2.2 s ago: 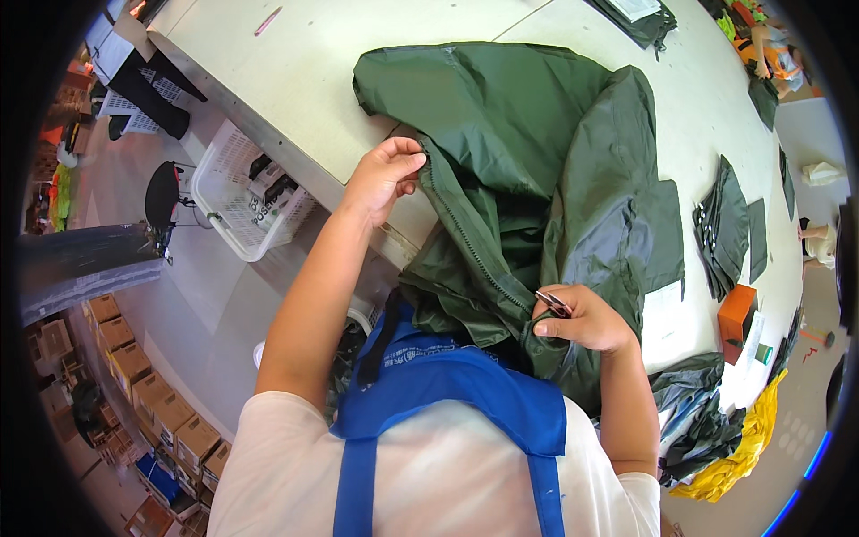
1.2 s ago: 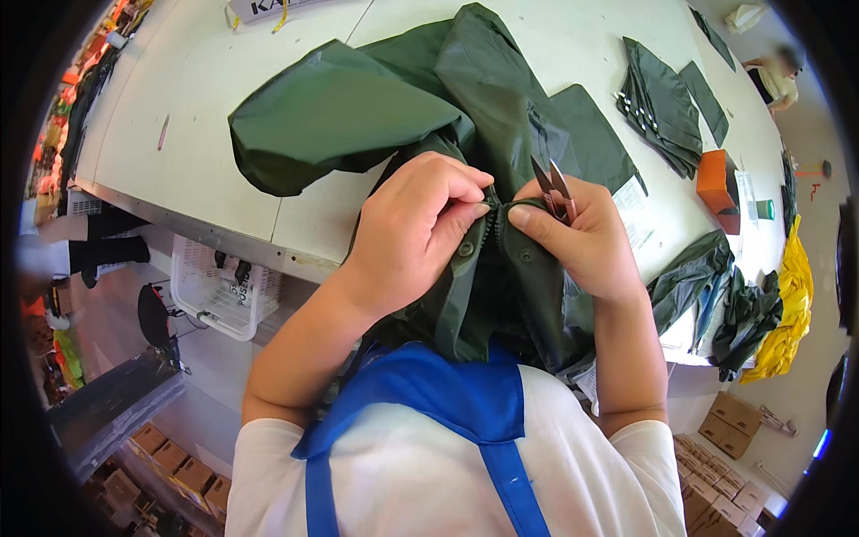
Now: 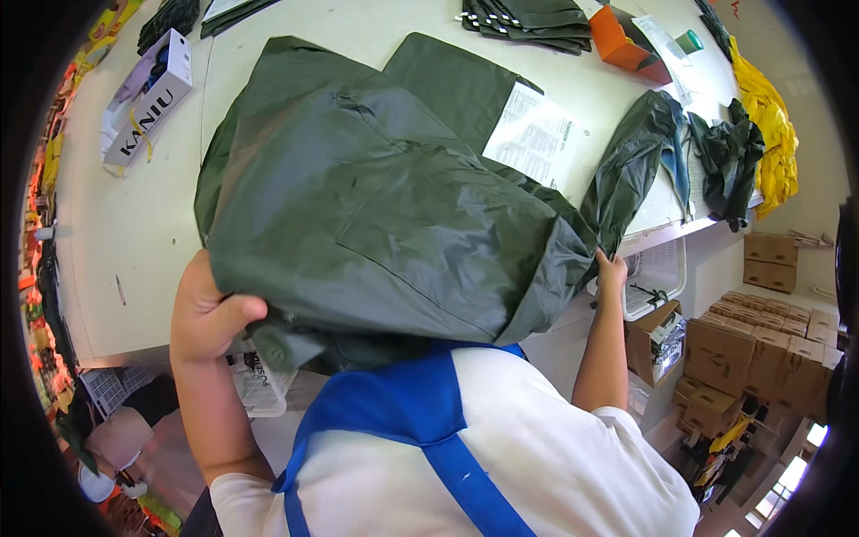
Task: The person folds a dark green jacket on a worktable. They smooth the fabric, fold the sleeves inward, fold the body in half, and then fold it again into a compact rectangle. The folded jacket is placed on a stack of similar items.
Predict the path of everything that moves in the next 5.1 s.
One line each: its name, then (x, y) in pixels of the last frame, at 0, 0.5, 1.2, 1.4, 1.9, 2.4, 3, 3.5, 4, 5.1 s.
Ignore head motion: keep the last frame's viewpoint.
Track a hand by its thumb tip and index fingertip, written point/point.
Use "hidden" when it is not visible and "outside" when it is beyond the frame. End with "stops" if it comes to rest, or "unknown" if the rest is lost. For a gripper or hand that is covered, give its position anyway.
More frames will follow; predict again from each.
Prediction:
dark green jacket: (396, 215) (404, 129) (365, 168) (355, 183) (315, 207) (338, 218) (366, 202) (373, 217) (398, 212) (388, 201)
metal thread snips: hidden hidden hidden (642, 193) (233, 192) (266, 172) (436, 139) (522, 135) (504, 137) (524, 120)
left hand: (249, 307)/(257, 261) (100, 86)/(118, 58) (163, 194)/(165, 172) (197, 219)/(199, 193) (201, 215)/(190, 245) (186, 208)/(180, 247) (135, 258)/(142, 257) (421, 177)/(416, 157) (427, 185)/(414, 185) (426, 188)/(410, 190)

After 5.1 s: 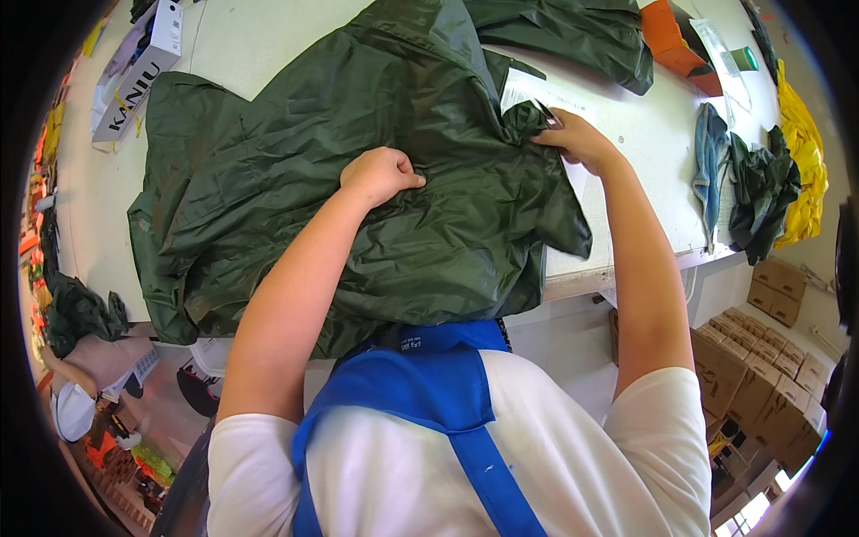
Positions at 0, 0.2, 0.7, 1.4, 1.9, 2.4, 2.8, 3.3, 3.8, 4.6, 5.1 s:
dark green jacket: (376, 195) (375, 198) (376, 180) (334, 202) (334, 188) (312, 197) (249, 225) (240, 215) (229, 225) (211, 248) (209, 259)
metal thread snips: (548, 117) (527, 121) (471, 136) (394, 163) (393, 166) (402, 165) (340, 163) (227, 322) (238, 362) (222, 227) hidden
left hand: (421, 183)/(403, 183) (422, 183)/(404, 183) (363, 207)/(356, 190) (254, 206)/(252, 199) (249, 218)/(245, 212) (239, 230)/(235, 222) (213, 337)/(213, 327) (200, 204)/(227, 193) (207, 172)/(223, 149) (155, 264)/(155, 242) (153, 300)/(155, 277)
right hand: (542, 139)/(540, 131) (557, 138)/(549, 132) (646, 134)/(651, 127) (387, 180)/(398, 170) (392, 183)/(408, 174) (394, 181)/(412, 170) (335, 183)/(326, 165) (237, 304)/(211, 305) (243, 344)/(215, 340) (219, 249)/(216, 222) (208, 170)/(208, 159)

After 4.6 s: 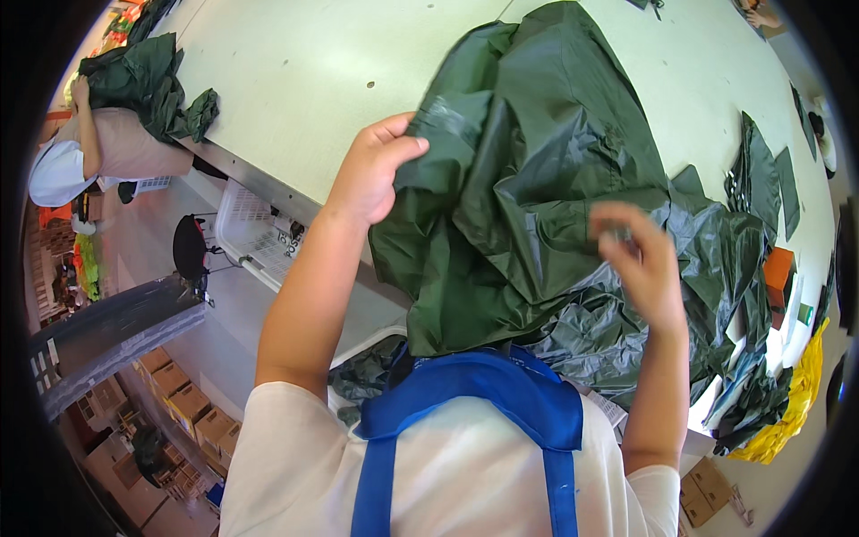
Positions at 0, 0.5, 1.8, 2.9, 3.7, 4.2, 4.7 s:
dark green jacket: (544, 215) (553, 230) (608, 263) (567, 210) (619, 272) (575, 242) (614, 273)
metal thread snips: (621, 238) hidden (553, 244) hidden hidden hidden hidden
left hand: (422, 142)/(439, 121) (436, 193)/(460, 171) (499, 242)/(531, 230) (462, 179)/(447, 84) (658, 201)/(688, 171) (382, 187)/(383, 164) (327, 132)/(351, 129)
right hand: (595, 245)/(595, 214) (583, 146)/(574, 131) (556, 264)/(575, 225) (702, 223)/(684, 206) (713, 268)/(697, 245) (698, 362)/(701, 376) (764, 391)/(762, 389)

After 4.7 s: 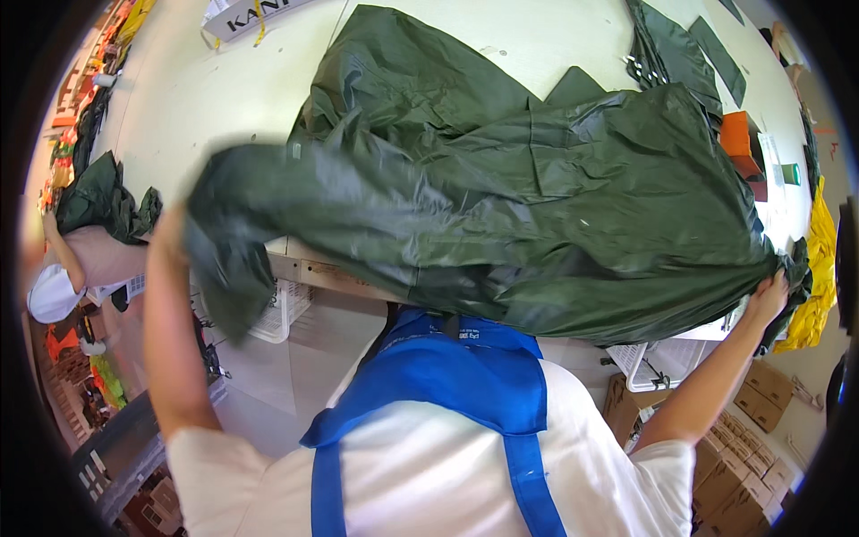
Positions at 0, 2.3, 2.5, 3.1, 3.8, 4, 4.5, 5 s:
dark green jacket: (483, 201) (527, 75) (545, 52) (502, 131) (486, 138) (488, 160) (456, 173) (475, 144)

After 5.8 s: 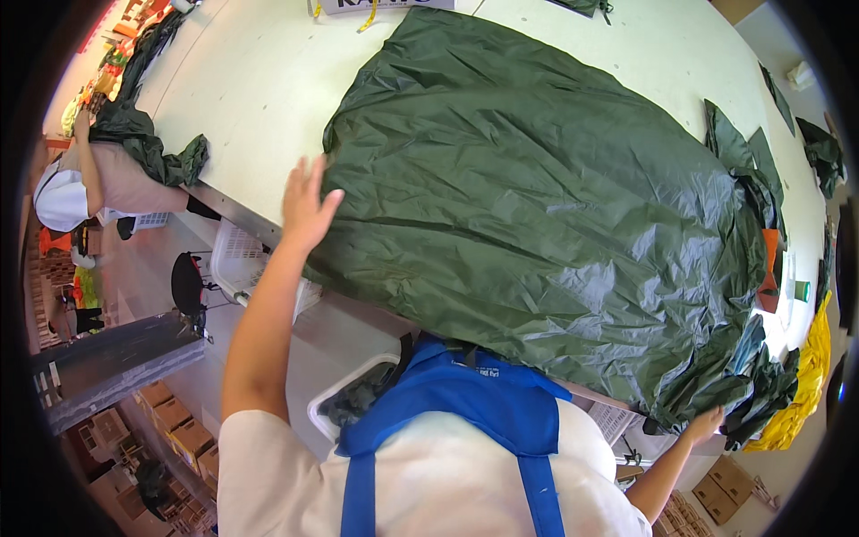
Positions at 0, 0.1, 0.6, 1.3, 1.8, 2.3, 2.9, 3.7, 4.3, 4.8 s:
dark green jacket: (530, 215) (537, 209) (545, 173) (526, 135) (546, 168) (582, 220) (590, 248) (653, 276) (621, 269) (610, 274)
metal thread snips: hidden hidden (668, 209) (683, 195) (693, 186) hidden hidden hidden hidden hidden
left hand: (337, 199)/(320, 165) (375, 175)/(360, 160) (453, 17)/outside outside/(389, 2) (480, 78)/(482, 54) (432, 190)/(445, 156) (633, 388)/(655, 372) (612, 340)/(611, 339) (468, 308)/(423, 289) (399, 276)/(400, 265)
right hand: (715, 406)/(719, 402) (713, 351)/(719, 341) (668, 226)/(673, 206) (705, 205)/(708, 189) (695, 199)/(700, 182) (666, 340)/(679, 329) (708, 388)/(705, 396) (715, 344)/(721, 327) (714, 326)/(713, 324) (717, 325)/(716, 329)

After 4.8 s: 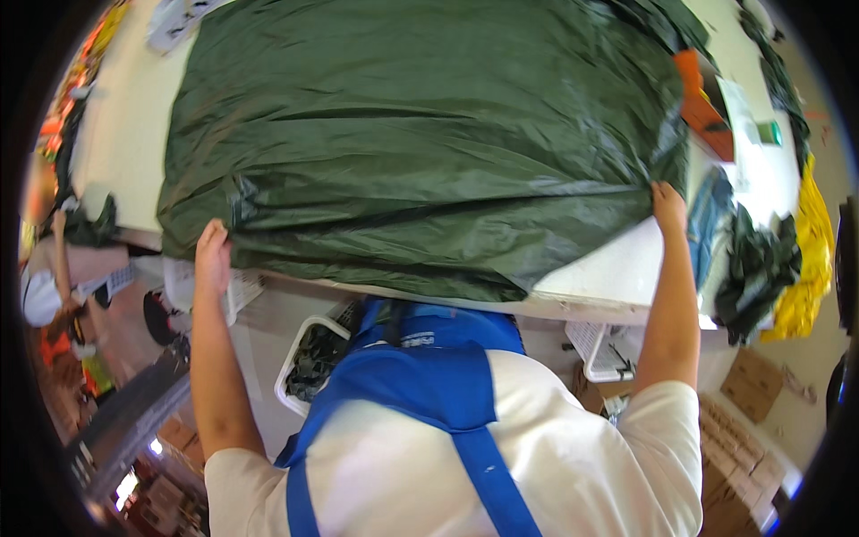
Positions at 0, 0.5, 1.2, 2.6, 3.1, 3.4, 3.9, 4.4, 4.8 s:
dark green jacket: (423, 148) (429, 148) (384, 143) (330, 120) (390, 94) (424, 101) (371, 138) (324, 148) (312, 144)
metal thread snips: hidden (671, 240) (663, 262) hidden hidden hidden hidden hidden hidden
left hand: (224, 231)/(225, 222) (263, 187)/(253, 169) (270, 188)/(268, 181) (152, 194)/(147, 198) (345, 122)/(345, 88) (346, 136)/(348, 102) (343, 195)/(337, 158) (180, 204)/(179, 194) (178, 184)/(184, 174)
right hand: (654, 183)/(658, 190) (662, 244)/(677, 242) (495, 256)/(495, 216) (612, 209)/(611, 187) (592, 117)/(605, 107) (648, 203)/(650, 218) (536, 207)/(542, 174) (550, 209)/(559, 179) (554, 210)/(563, 181)

